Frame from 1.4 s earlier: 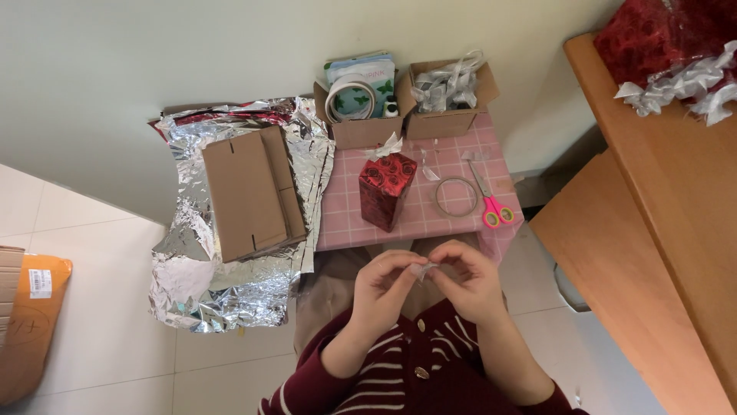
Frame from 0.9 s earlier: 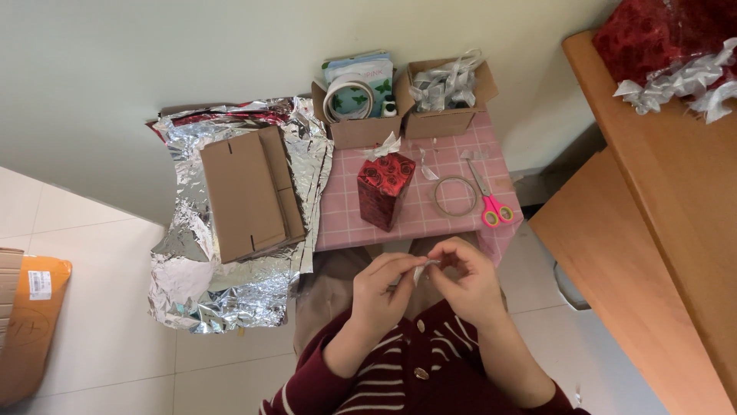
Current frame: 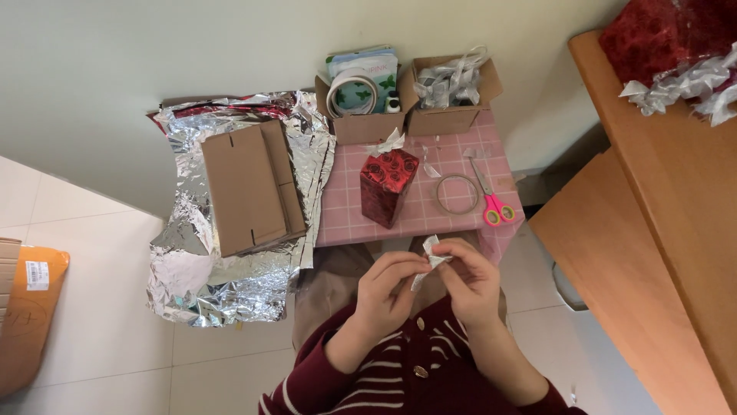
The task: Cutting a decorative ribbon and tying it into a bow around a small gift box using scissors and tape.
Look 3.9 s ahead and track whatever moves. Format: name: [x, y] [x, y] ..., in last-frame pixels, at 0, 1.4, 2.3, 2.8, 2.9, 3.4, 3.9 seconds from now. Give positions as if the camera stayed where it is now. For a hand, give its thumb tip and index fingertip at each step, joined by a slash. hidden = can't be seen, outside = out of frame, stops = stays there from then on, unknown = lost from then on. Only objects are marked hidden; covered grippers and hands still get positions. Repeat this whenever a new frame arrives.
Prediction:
small silver-white ribbon bow: [431, 261] [413, 258] [411, 253] [415, 251] [414, 253] stops
left hand: [418, 269]/[430, 266] [416, 261]/[416, 249] [407, 254]/[412, 247] [413, 257]/[411, 240] [417, 259]/[413, 243] stops
right hand: [434, 262]/[432, 251] [435, 250]/[458, 271] [427, 255]/[436, 246] [428, 252]/[438, 247] [426, 253]/[435, 249] [426, 258]/[434, 256] [430, 260]/[427, 255]

